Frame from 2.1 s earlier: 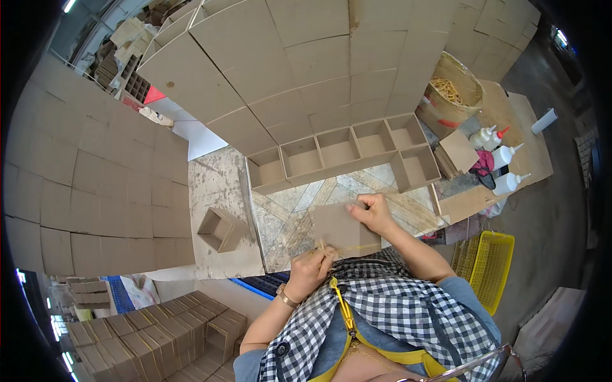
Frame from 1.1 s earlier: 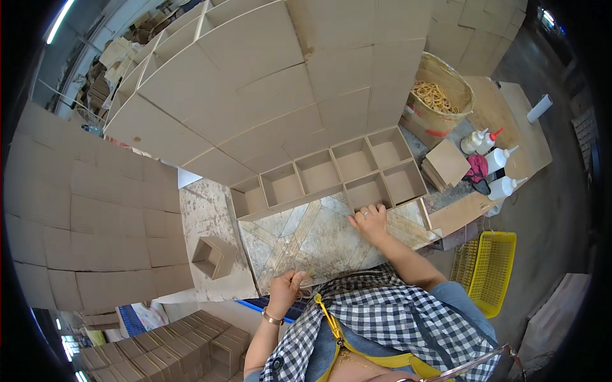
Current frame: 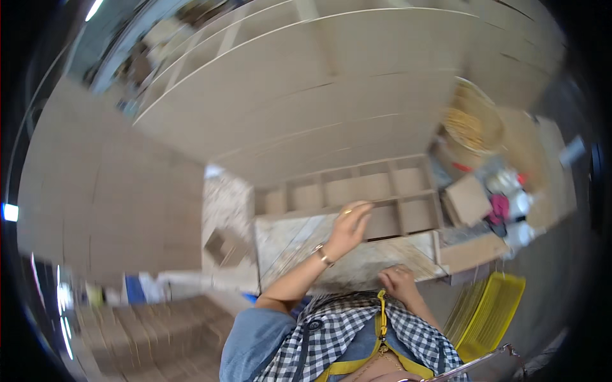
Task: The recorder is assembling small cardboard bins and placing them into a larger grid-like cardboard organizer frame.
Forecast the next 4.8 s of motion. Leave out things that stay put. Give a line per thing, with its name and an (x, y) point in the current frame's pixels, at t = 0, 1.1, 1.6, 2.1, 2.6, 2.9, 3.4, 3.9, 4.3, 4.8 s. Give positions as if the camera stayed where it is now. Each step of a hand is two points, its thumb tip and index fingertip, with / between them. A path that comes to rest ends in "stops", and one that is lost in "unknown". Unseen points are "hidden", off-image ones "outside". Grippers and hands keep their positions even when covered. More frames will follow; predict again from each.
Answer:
small cardboard bin: (226, 247) (289, 308) (282, 291) (319, 229) (343, 229) (340, 225) (334, 235) stops
small cardboard bin: hidden hidden hidden hidden hidden (205, 336) (200, 339) (203, 342) (199, 345) (242, 330)
bunch of yellow rubber bands: hidden (264, 284) (273, 300) (283, 317) (254, 316) (256, 329) (242, 336) (225, 344) (208, 351) (234, 323)
left hand: (368, 218)/(370, 206) (255, 281)/(259, 279) (278, 300)/(276, 289) (283, 320)/(278, 320) (254, 309)/(252, 304) (249, 319)/(257, 324) (217, 340)/(207, 339) (217, 344)/(218, 344) (204, 343)/(208, 346) (226, 315)/(225, 316)
right hand: (382, 275)/(384, 275) (256, 288)/(251, 273) (284, 260)/(302, 268) (349, 202)/(350, 216) (338, 254)/(340, 250) (339, 248)/(342, 245) (311, 262)/(304, 251) (267, 292)/(266, 290) (194, 336)/(197, 328) (223, 317)/(220, 306)

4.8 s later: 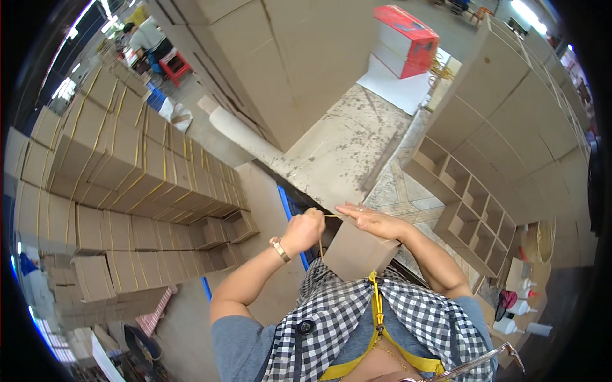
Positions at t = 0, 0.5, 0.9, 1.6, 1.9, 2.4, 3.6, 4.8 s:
small cardboard bin: (359, 250) (401, 225) (449, 196) (440, 203) stops
small cardboard bin: (240, 226) (240, 226) (240, 226) (240, 226) (240, 226) (240, 229) (373, 256) (360, 227)
bunch of yellow rubber bands: (322, 234) (388, 232) (364, 261) (297, 258) hidden hidden (338, 254) (355, 238)
left hand: (321, 221)/(317, 221) (383, 244)/(388, 236) (357, 263)/(351, 263) (300, 248)/(299, 253) (274, 246)/(278, 261) (247, 244)/(245, 240) (346, 235)/(345, 230) (344, 247)/(346, 237)
right hand: (356, 225)/(339, 209) (401, 210)/(415, 216) (470, 190)/(467, 196) (425, 221)/(426, 217) (421, 225)/(424, 213) (359, 248)/(354, 243) (367, 220)/(352, 210) (361, 195)/(373, 205)

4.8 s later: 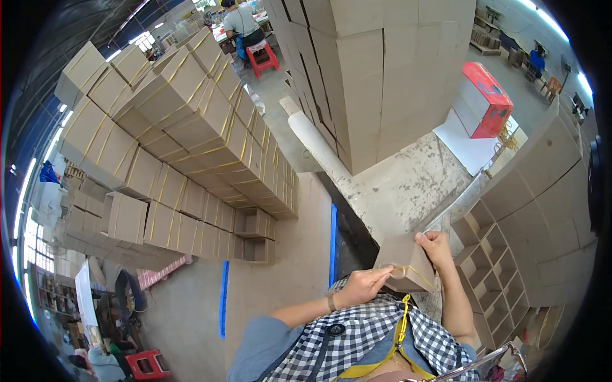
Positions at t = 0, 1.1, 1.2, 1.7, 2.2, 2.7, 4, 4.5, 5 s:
small cardboard bin: (406, 264) (458, 242) stops
small cardboard bin: (254, 223) (254, 223) (254, 223) (257, 227) (259, 235) (368, 286) (409, 296) (471, 351) (461, 350)
bunch of yellow rubber bands: (398, 272) (314, 275) (312, 276) (318, 278) (325, 282) (334, 285) (390, 304) (402, 291) (393, 302)
left hand: (386, 278)/(390, 269) (319, 265)/(313, 267) (317, 264)/(312, 266) (265, 238)/(255, 231) (263, 236)/(258, 239) (352, 274)/(351, 275) (390, 306)/(390, 304) (414, 278)/(405, 288) (404, 294)/(398, 298)
right hand: (414, 236)/(420, 248) (445, 255)/(446, 249) (444, 255)/(447, 249) (397, 276)/(399, 268) (380, 276)/(381, 275) (356, 261)/(357, 267) (426, 283)/(434, 286) (469, 366)/(474, 367) (448, 363)/(450, 362)

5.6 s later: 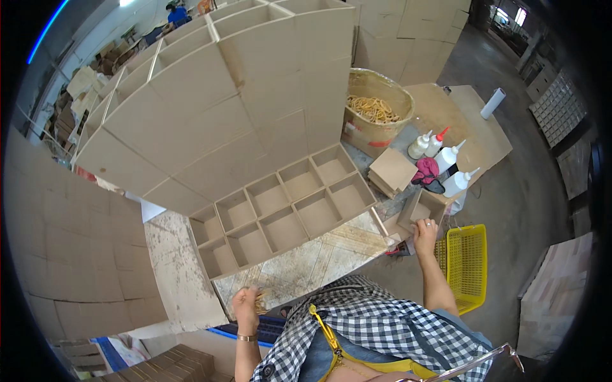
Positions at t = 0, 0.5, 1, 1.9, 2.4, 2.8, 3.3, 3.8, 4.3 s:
cardboard grid organizer: (277, 213) (277, 213) (278, 212) (280, 223) (242, 225) outside (184, 11) (188, 16) (184, 18)
small cardboard bin: (318, 214) (318, 214) (318, 214) (322, 223) (335, 245) outside outside outside outside
small cardboard bin: (284, 232) (284, 232) (284, 232) (285, 241) (246, 298) (122, 10) (174, 19) stops
small cardboard bin: (249, 246) (249, 246) (249, 246) (250, 257) (179, 326) (50, 87) (112, 62) stops
small cardboard bin: (219, 260) (219, 260) (219, 260) (211, 273) (124, 336) (28, 158) (79, 109) (85, 106) (82, 110)
bunch of yellow rubber bands: (259, 302) (387, 101) hidden hidden hidden hidden hidden hidden hidden
left hand: (255, 287)/(256, 299) (396, 110)/(388, 105) (248, 217)/(242, 213) (235, 248)/(231, 244) (145, 292)/(137, 283) unknown
right hand: (413, 227)/(416, 226) (408, 234)/(415, 226) (360, 221)/(363, 207) (325, 203)/(324, 196) (356, 180)/(350, 164) outside outside outside outside

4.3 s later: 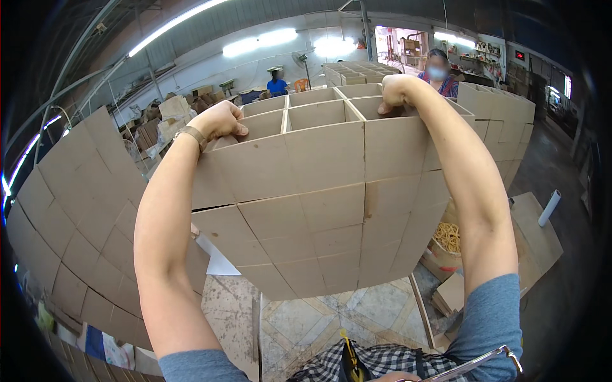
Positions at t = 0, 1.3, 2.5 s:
small cardboard bin: (210, 167) (212, 166) (195, 167)
left hand: (245, 133)/(239, 132) (244, 133)/(238, 132) (184, 191)/(200, 185)
right hand: (382, 115)/(392, 103) (378, 115)/(390, 105) (473, 128)/(443, 126)

